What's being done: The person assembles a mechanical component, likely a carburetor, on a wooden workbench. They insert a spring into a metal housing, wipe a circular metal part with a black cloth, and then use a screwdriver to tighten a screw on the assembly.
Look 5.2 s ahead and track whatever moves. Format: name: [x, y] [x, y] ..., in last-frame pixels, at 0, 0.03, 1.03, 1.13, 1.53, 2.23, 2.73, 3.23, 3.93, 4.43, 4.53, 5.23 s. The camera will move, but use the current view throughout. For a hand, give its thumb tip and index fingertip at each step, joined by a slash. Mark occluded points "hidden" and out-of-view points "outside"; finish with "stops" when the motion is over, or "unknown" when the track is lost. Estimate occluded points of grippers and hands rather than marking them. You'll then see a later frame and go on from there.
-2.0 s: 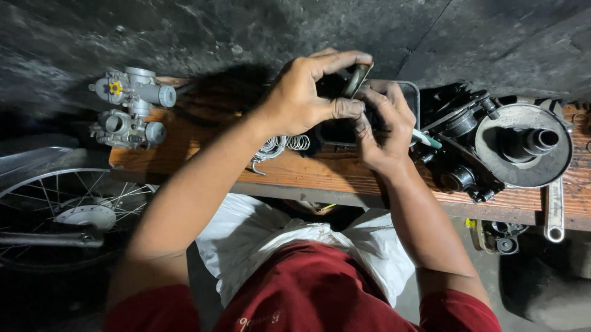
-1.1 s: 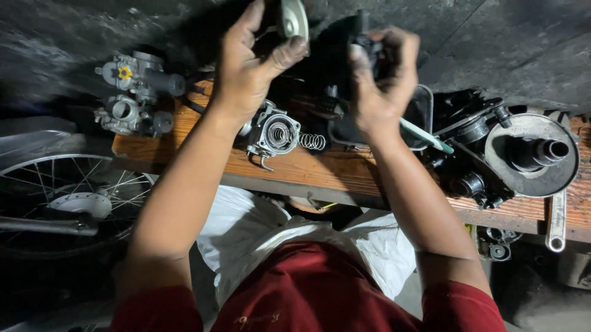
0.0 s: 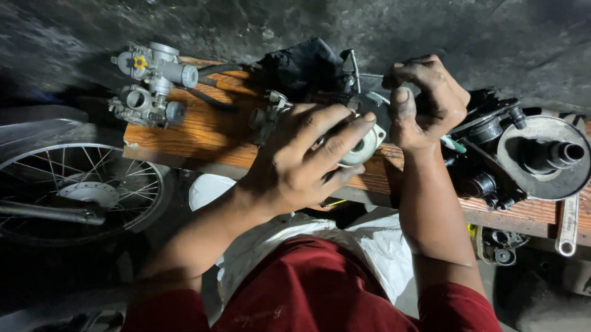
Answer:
round metal carburetor cap: [362, 143] [361, 144] [342, 126] [343, 122] [329, 120] [348, 117] [359, 114] [340, 119] [314, 128] [291, 132] [289, 131] [284, 125]
small black cloth: [411, 92] [411, 93] [369, 124] [374, 121] hidden hidden [388, 115] [368, 117] [340, 130] hidden hidden hidden
carburetor body: [271, 117] [271, 117] [271, 117] [271, 117] [271, 117] [271, 117] hidden hidden [265, 141] [261, 131] [261, 131] [267, 119]
left hand: [361, 153]/[364, 117] [360, 151]/[368, 120] [345, 143]/[338, 110] [338, 138]/[341, 99] [330, 153]/[316, 94] [352, 137]/[362, 123] [329, 147]/[320, 103] [315, 133]/[313, 120] [298, 146]/[275, 103] [285, 153]/[266, 105] [288, 156]/[266, 105] [302, 134]/[271, 98]
right hand: [401, 90]/[393, 72] [401, 87]/[393, 71] [336, 154]/[343, 95] [351, 147]/[352, 94] [396, 103]/[375, 79] [344, 163]/[348, 97] [363, 151]/[358, 87] [341, 152]/[333, 94] [311, 158]/[305, 102] [299, 153]/[294, 107] [296, 152]/[289, 105] [303, 139]/[291, 106]

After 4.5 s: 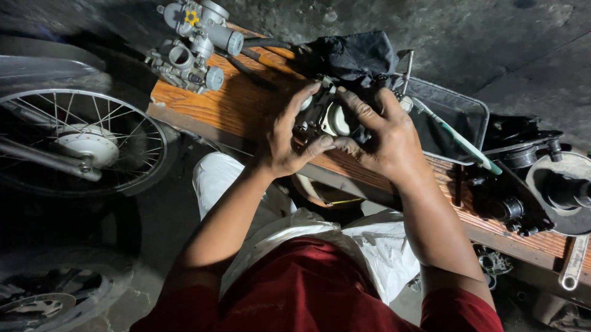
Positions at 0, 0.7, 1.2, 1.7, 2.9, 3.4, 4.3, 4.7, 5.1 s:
round metal carburetor cap: [337, 120] [334, 112] [335, 110] [333, 112] [334, 115] [332, 117] stops
small black cloth: hidden hidden hidden hidden [364, 117] [381, 121] [378, 102] stops
carburetor body: [314, 113] [324, 102] stops
left hand: [332, 145]/[320, 88] [352, 125]/[327, 82] [353, 123]/[328, 84] [344, 130]/[330, 91] [343, 124]/[330, 92] [339, 126]/[328, 93] [328, 130]/[328, 95] [330, 130]/[326, 95] [333, 129]/[327, 96]
right hand: [338, 142]/[345, 93] [348, 131]/[345, 94] [337, 135]/[345, 95] [338, 134]/[347, 97] [338, 142]/[351, 106] [373, 141]/[379, 120] [351, 140]/[352, 132] [396, 188]/[412, 173] [406, 175]/[417, 161]

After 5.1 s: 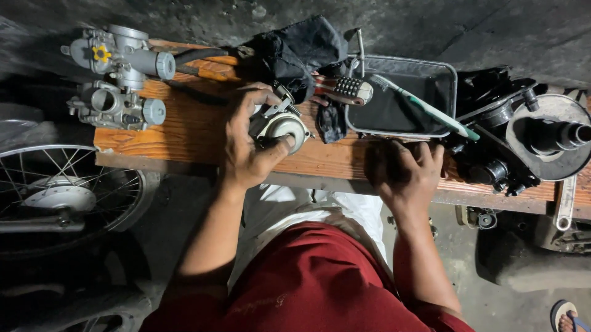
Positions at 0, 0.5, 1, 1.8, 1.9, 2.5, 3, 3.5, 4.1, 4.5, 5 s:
right hand: [384, 162]/[392, 145] [357, 146]/[365, 141] [343, 161]/[351, 151] [310, 137]/[311, 135] [314, 135]/[313, 133] [311, 139]/[314, 136] [312, 139]/[314, 137] [311, 135]/[316, 135] [310, 135]/[314, 132] [344, 160]/[355, 145] [370, 141]/[381, 137]

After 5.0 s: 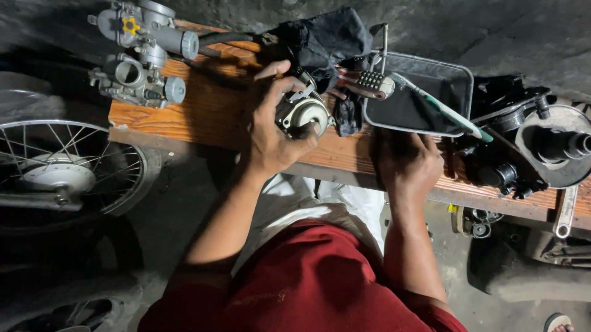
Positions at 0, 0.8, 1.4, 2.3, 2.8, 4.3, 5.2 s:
carburetor body: [295, 104] [293, 104] [286, 106] [282, 102] hidden [293, 100] [295, 100]
flag-pattern screwdriver: [366, 83] [366, 83] [366, 83] [366, 83] [366, 83] [380, 87] [443, 117]
left hand: [322, 132]/[303, 86] [319, 129]/[301, 86] [314, 122]/[295, 87] [314, 133]/[293, 80] [324, 130]/[286, 74] [319, 125]/[297, 90] [317, 125]/[299, 89]
right hand: [384, 136]/[395, 133] [374, 151]/[383, 148] [300, 121]/[300, 123] [291, 118]/[282, 122] [323, 128]/[303, 100] [377, 97]/[402, 73] [468, 132]/[484, 101]

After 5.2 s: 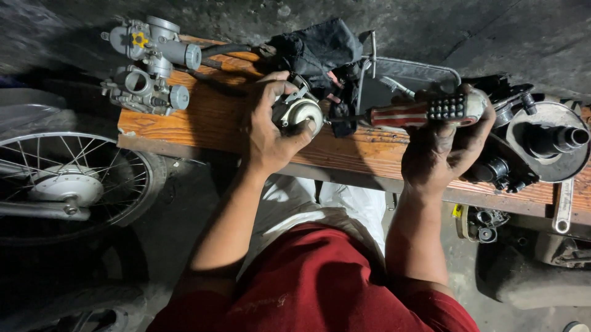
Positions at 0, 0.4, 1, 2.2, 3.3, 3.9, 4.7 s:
round metal carburetor cap: [305, 117] [305, 118] [306, 118] [313, 123] [318, 121] stops
carburetor body: [291, 103] [291, 104] [291, 104] [298, 108] [305, 108] stops
flag-pattern screwdriver: [425, 112] [425, 107] [413, 141] [402, 142] [406, 145] [414, 146] [427, 143]
small metal screw: [327, 120] [326, 119] [328, 119] [334, 122] [339, 123] [340, 122] hidden
left hand: [312, 125]/[295, 93] [314, 125]/[294, 94] [315, 129]/[296, 94] [326, 127]/[303, 97] [325, 132]/[308, 97] [333, 141]/[307, 96] [328, 127]/[308, 97]
right hand: [450, 126]/[465, 98] [459, 115]/[465, 90] [421, 167]/[457, 130] [383, 171]/[444, 145] [415, 165]/[431, 154] [393, 169]/[436, 140] [442, 166]/[456, 121]

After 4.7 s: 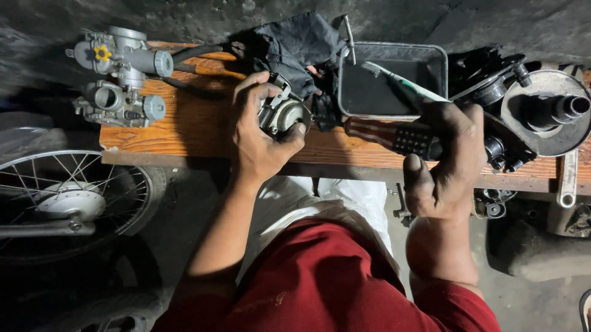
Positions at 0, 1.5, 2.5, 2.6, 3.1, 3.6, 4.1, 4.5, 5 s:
round metal carburetor cap: [293, 119] [298, 86] stops
carburetor body: [276, 107] [280, 78] stops
flag-pattern screwdriver: [395, 137] [409, 58] stops
left hand: [303, 124]/[279, 95] [301, 86]/[290, 65] stops
right hand: [418, 158]/[432, 107] [431, 53]/[435, 25] [427, 68]/outside [426, 67]/outside [426, 68]/[457, 3] [420, 75]/[470, 7] [418, 72]/[466, 5] [422, 74]/[464, 4] [421, 74]/[473, 3]

